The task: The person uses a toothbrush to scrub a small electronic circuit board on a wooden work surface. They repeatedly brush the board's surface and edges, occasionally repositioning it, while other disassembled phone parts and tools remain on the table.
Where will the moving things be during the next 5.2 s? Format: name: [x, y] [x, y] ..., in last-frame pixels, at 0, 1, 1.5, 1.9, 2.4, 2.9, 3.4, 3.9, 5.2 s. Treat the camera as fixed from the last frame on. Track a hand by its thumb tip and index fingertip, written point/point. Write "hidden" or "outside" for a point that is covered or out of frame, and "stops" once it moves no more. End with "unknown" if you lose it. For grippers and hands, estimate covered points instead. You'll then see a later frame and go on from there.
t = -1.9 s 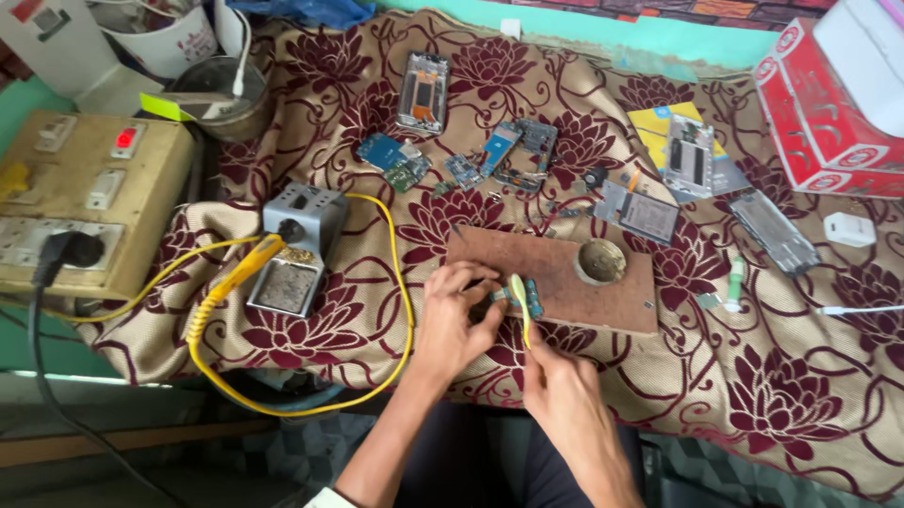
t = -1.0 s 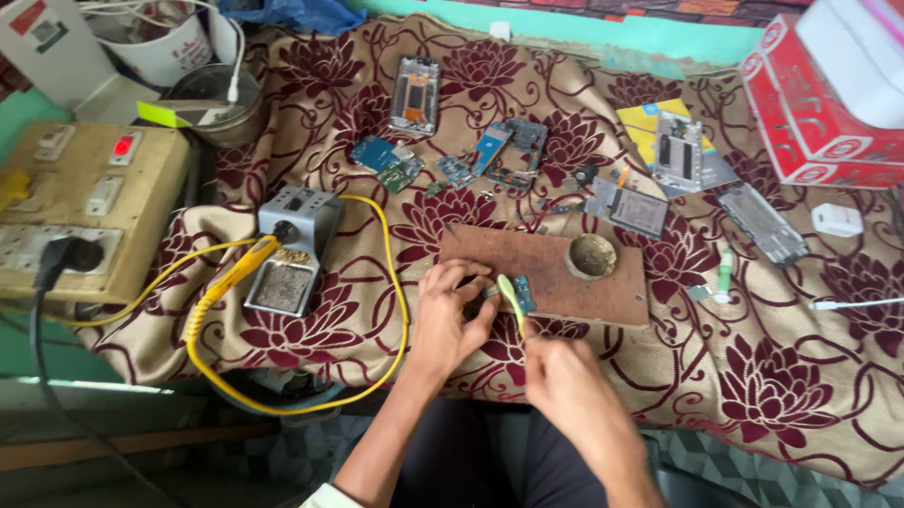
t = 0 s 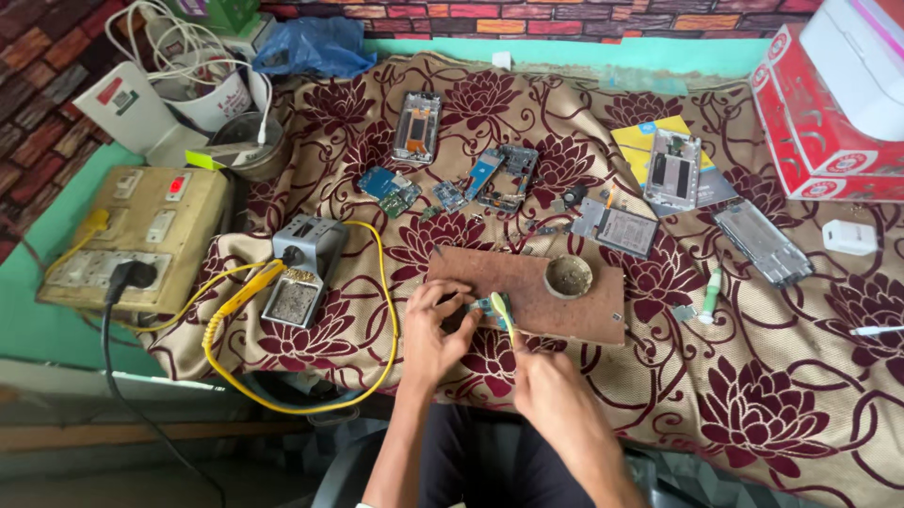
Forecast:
right hand: [519, 362]/[517, 353] [524, 348]/[521, 335] [526, 354]/[522, 353] [528, 354]/[523, 347] [523, 357]/[516, 343] [518, 368]/[510, 339] [525, 370]/[522, 340] [525, 362]/[522, 325] [515, 351]/[510, 331]

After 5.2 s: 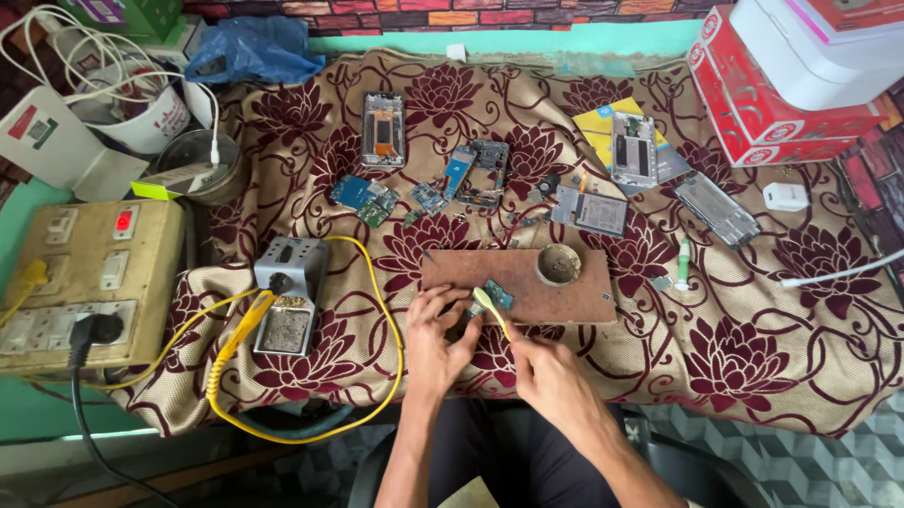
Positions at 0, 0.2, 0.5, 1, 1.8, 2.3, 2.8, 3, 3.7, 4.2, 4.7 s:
yellow toothbrush: [501, 322] [499, 313] [512, 328] [511, 337] [498, 316] [495, 314] [502, 320] [500, 319] [502, 323] [521, 315] [513, 316]
right hand: [520, 350]/[511, 330] [523, 349]/[510, 323] [534, 360]/[519, 333] [532, 372]/[520, 341] [523, 351]/[509, 320] [518, 347]/[506, 317] [527, 358]/[515, 324] [525, 352]/[513, 323] [529, 363]/[518, 331] [540, 352]/[532, 339] [533, 356]/[524, 332]

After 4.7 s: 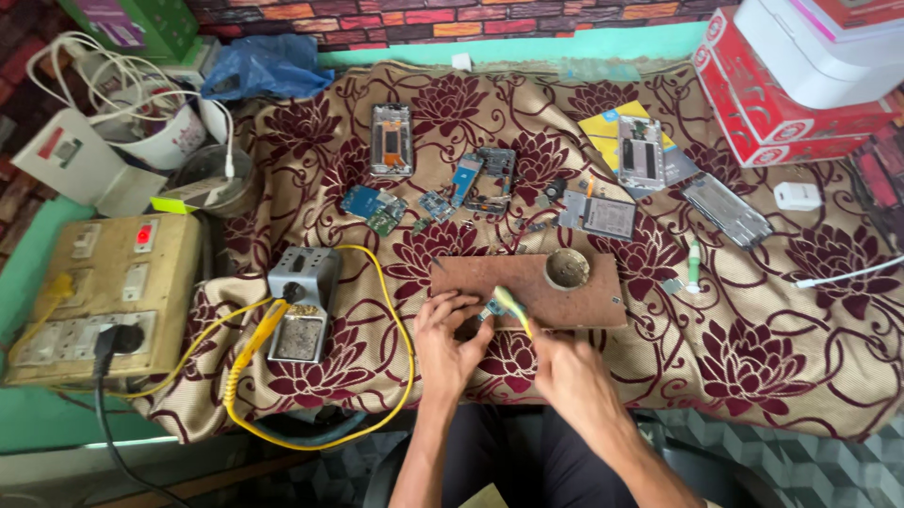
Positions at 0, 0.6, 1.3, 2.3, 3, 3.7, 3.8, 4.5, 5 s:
left hand: [490, 322]/[481, 308] [489, 322]/[481, 308] [488, 323]/[482, 306] [488, 323]/[480, 308] [487, 321]/[478, 308] [502, 333]/[482, 339] [502, 332]/[487, 323] [498, 326]/[495, 304] [497, 326]/[497, 303]
right hand: [546, 362]/[536, 338] [542, 365]/[531, 325] [553, 372]/[537, 340] [534, 354]/[521, 323] [542, 350]/[528, 315] [546, 359]/[540, 341] [549, 363]/[542, 328] [534, 375]/[528, 342] [528, 368]/[524, 336]

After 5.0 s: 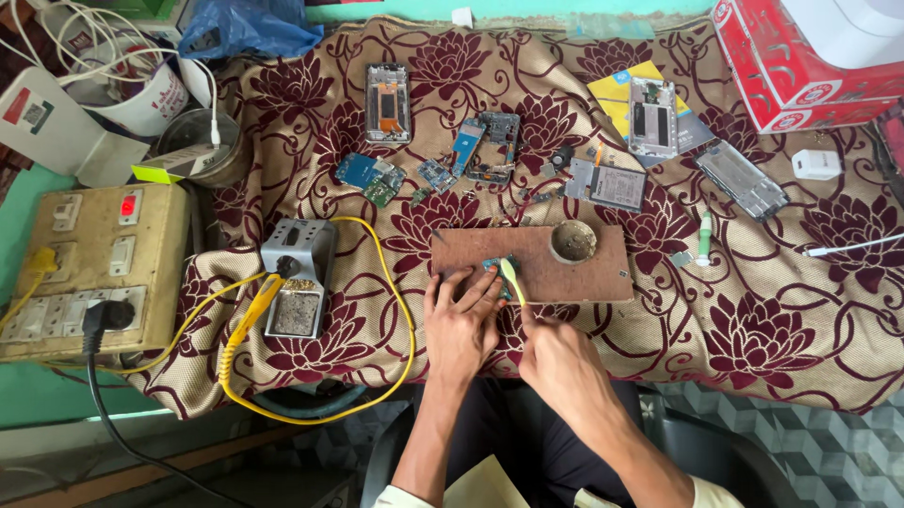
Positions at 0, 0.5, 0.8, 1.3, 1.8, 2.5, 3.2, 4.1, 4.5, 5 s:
right hand: [530, 344]/[526, 312] [534, 343]/[528, 310] [529, 325]/[526, 296] [532, 326]/[526, 300] [537, 321]/[531, 293] [550, 338]/[542, 312] [523, 334]/[522, 310] [540, 327]/[542, 314] [542, 335]/[537, 313] [547, 334]/[541, 306]

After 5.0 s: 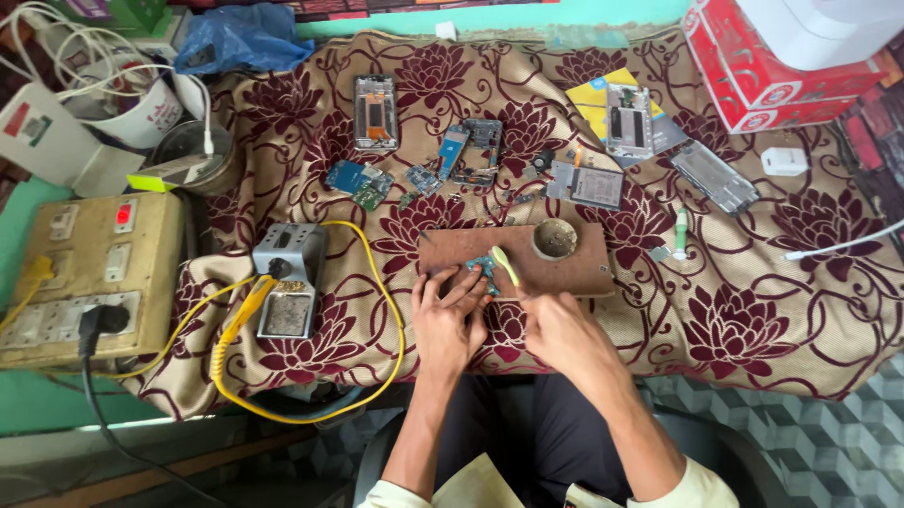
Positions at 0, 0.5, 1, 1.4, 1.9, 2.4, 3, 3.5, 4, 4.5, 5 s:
yellow toothbrush: [517, 284] [524, 284] [514, 289] [507, 284] [512, 294] [515, 290] [509, 293] [544, 288] [603, 324] [545, 282] [556, 281]
small blue circuit board: [482, 270] [487, 269] [486, 270] [486, 269] [484, 268] [483, 269] [484, 272] [494, 277] [495, 286] [517, 297] [515, 300]
right hand: [532, 323]/[526, 298] [542, 325]/[529, 312] [530, 325]/[524, 310] [522, 330]/[524, 325] [529, 337]/[514, 310] [535, 331]/[524, 311] [529, 325]/[519, 298] [565, 335]/[553, 307] [579, 352]/[579, 349] [522, 310]/[529, 290] [537, 312]/[533, 314]

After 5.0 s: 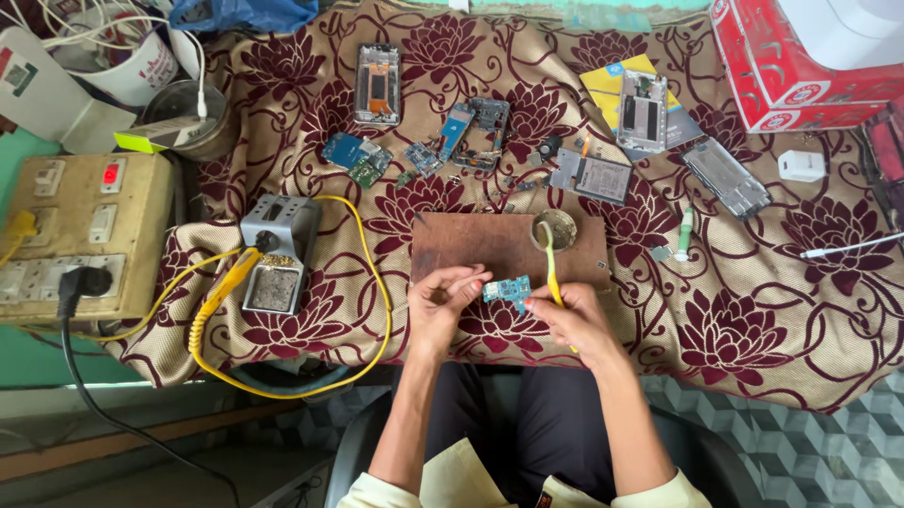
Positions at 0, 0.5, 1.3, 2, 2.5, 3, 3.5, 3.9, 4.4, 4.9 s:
yellow toothbrush: [552, 275] [557, 262] [534, 280] [533, 280] [538, 286] [530, 276] [515, 273] stops
small blue circuit board: [508, 291] [508, 252] [503, 262] stops
left hand: [477, 287]/[474, 272] [487, 276]/[475, 243] [486, 270]/[484, 253] [505, 276]/[486, 255] [504, 274]/[484, 254] [503, 274]/[486, 256] [500, 273]/[485, 257] stops
right hand: [530, 305]/[526, 306] [537, 281]/[546, 252] [547, 315]/[539, 295] [544, 304]/[535, 293] [556, 334]/[538, 291] [551, 314]/[538, 286] [539, 314]/[524, 279] [529, 309]/[520, 277] [527, 322]/[520, 281] [529, 323]/[524, 278]

